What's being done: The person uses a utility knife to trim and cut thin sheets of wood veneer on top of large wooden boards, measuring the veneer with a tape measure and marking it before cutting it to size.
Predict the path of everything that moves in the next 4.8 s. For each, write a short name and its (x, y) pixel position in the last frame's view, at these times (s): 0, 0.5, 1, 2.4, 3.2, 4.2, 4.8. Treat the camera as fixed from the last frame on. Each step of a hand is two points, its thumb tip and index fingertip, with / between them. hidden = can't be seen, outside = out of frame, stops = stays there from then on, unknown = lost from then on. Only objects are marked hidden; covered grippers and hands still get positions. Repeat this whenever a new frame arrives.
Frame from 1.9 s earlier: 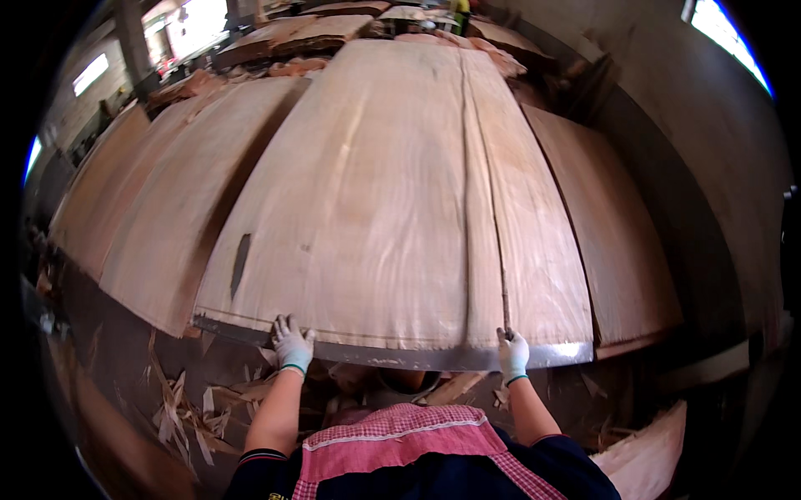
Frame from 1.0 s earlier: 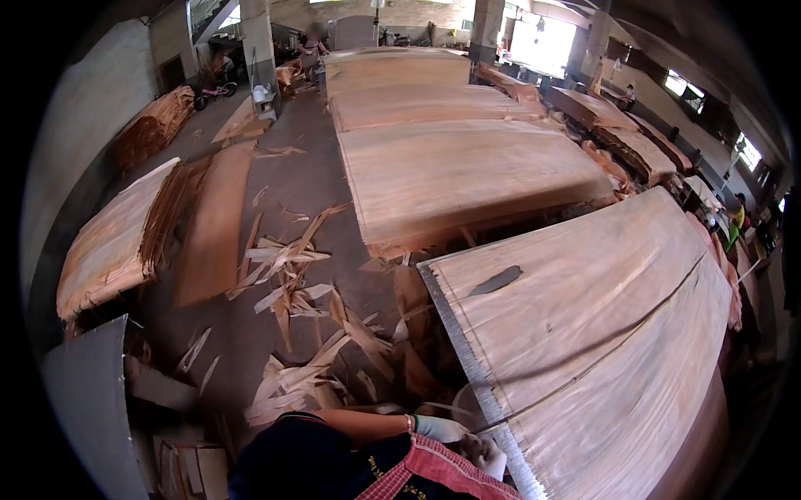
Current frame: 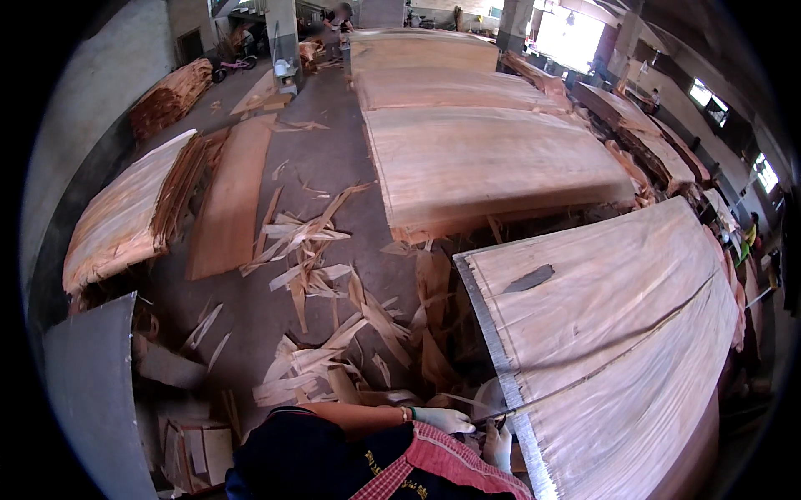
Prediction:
large pale veneer sheet with a hole: (616, 327) (616, 327) (616, 327) (616, 327) (616, 327) (626, 371) (636, 342)
long thin bamboo stick: (638, 343) (636, 342) (637, 341) (681, 366) (655, 386) (679, 382) (679, 382)
dark utility knife: (499, 422) (495, 416) (491, 413) (595, 470) hidden outside outside
left hand: (474, 429)/(469, 430) (468, 422)/(463, 424) (465, 417)/(462, 419) (462, 403)/(462, 409) (527, 490)/(525, 492) (488, 303)/(489, 308) (491, 300)/(486, 303)
right hand: (491, 421)/(485, 421) (486, 414)/(479, 414) (481, 411)/(474, 411) (592, 463)/(595, 463) (475, 431)/(476, 424) outside outside

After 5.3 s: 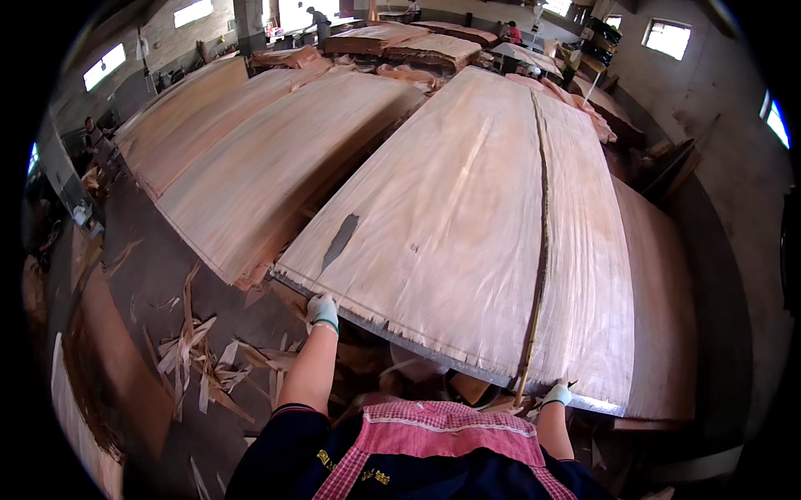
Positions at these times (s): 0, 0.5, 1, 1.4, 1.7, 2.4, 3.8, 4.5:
large pale veneer sheet with a hole: (482, 212) (484, 214) (460, 205) (468, 208) (465, 211) (523, 224) (506, 218) (454, 210)
long thin bamboo stick: (546, 225) (546, 225) (546, 225) (546, 225) (546, 225) (524, 212) (524, 220) (524, 220)
dark utility knife: (569, 385) (572, 386) hidden hidden hidden (581, 400) (571, 394) outside
left hand: (328, 294)/(331, 293) (328, 287)/(327, 288) (310, 290)/(313, 293) (329, 291)/(325, 295) (459, 319)/(454, 309) (458, 327)/(456, 317) (401, 325)/(401, 331) (479, 383)/(476, 387)
right hand: (559, 380)/(557, 383) (559, 378)/(556, 381) (528, 370)/(536, 367) (529, 374)/(535, 367) (554, 383)/(547, 385) (575, 386)/(572, 390) (567, 388)/(566, 392) outside

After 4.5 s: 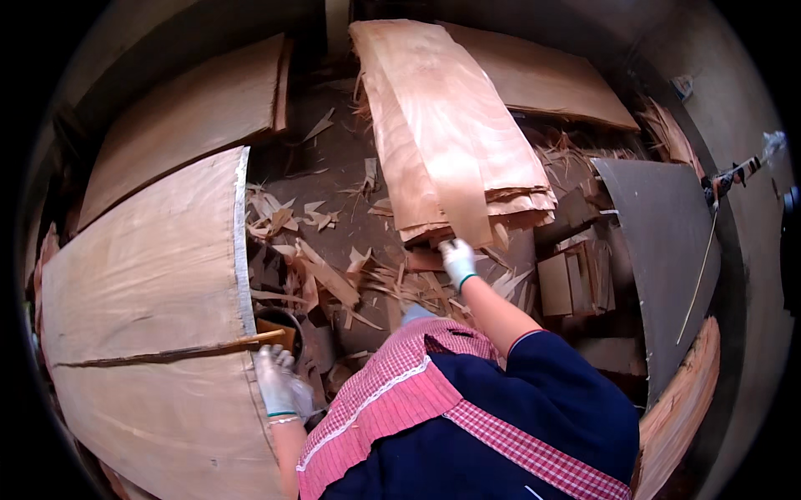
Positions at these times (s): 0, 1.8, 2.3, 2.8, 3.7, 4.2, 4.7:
dark utility knife: (443, 241) hidden hidden hidden outside outside outside
long pinkish veneer strip: (432, 125) (317, 233) (239, 485) outside (240, 474) (226, 493) outside
left hand: (263, 352)/(270, 348) (473, 351)/(460, 338) outside unknown

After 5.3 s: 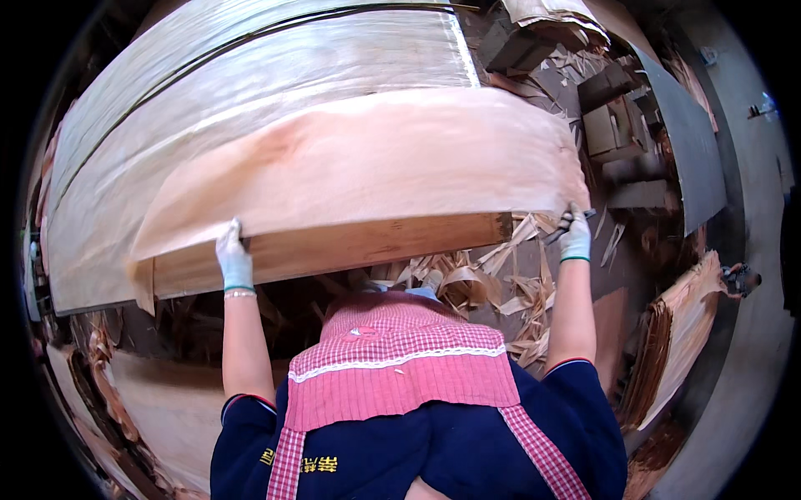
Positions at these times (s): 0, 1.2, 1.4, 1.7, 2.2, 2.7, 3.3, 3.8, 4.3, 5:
dark utility knife: (583, 215) (552, 263) (549, 252) (500, 168) (481, 159) (493, 222) (533, 262) (546, 245) (575, 237) (519, 234)
long pinkish veneer strip: (350, 162) (339, 200) (314, 210) stops
small knotted veneer offcut: hidden hidden hidden hidden hidden (515, 183) (515, 183) (515, 183) (560, 195) (697, 186)
left hand: (230, 223)/(231, 218) (201, 254)/(189, 265) (430, 182)/(434, 161) (477, 152)/(476, 143) (471, 154)/(469, 133) (476, 174)/(482, 155) (486, 219)/(495, 197) (487, 219)/(495, 193) (488, 218)/(494, 192) (455, 209)/(462, 190)
right hand: (570, 201)/(571, 205) (548, 261)/(543, 264) (544, 255)/(542, 255) (498, 178)/(503, 181) (481, 167)/(485, 171) (491, 233)/(499, 234) (541, 243)/(534, 253) (551, 231)/(544, 239) (561, 232)/(560, 237) (505, 237)/(514, 235)

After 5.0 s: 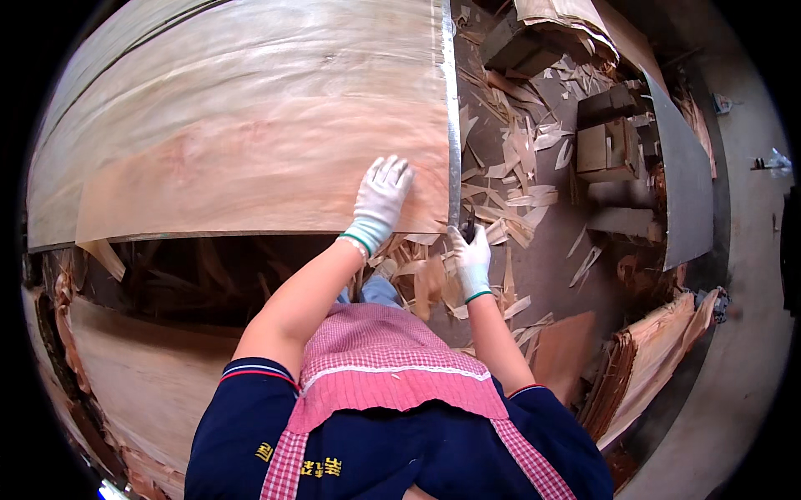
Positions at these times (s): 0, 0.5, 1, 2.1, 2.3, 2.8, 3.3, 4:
dark utility knife: (469, 229) (515, 256) (411, 182) (309, 161) (216, 170) (506, 150) (315, 94) hidden
long pinkish veneer strip: (269, 172) (269, 172) (269, 172) (269, 172) (269, 172) (269, 172) (269, 172) (151, 195)
left hand: (398, 188)/(409, 169) (402, 199)/(408, 183) (216, 194)/(206, 180) (222, 169)/(196, 150) (219, 172)/(192, 144) (222, 185)/(197, 156) (224, 177)/(224, 177) (257, 193)/(239, 178)
right hand: (453, 229)/(464, 230) (497, 247)/(503, 246) (413, 194)/(419, 189) (309, 167)/(313, 161) (220, 170)/(225, 167) (504, 156)/(506, 151) (314, 102)/(317, 98) (60, 133)/(68, 125)

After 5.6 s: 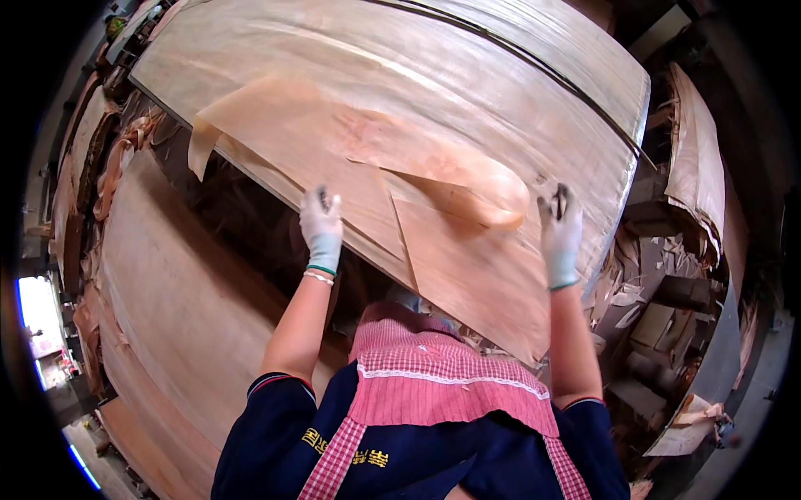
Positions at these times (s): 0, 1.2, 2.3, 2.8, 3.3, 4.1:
dark utility knife: (559, 200) (569, 146) (655, 212) (604, 207) (509, 166) (495, 157)
long pinkish veneer strip: (350, 162) (342, 150) (478, 117) (424, 149) stops
left hand: (339, 198)/(326, 188) (247, 135)/(234, 142) (297, 62)/(294, 65) (379, 115)/(371, 104) (492, 146)/(493, 129) (502, 162)/(495, 130)
right hand: (534, 205)/(546, 193) (558, 163)/(561, 164) (654, 226)/(655, 224) (601, 205)/(603, 203) (518, 173)/(522, 173) (509, 156)/(509, 153)

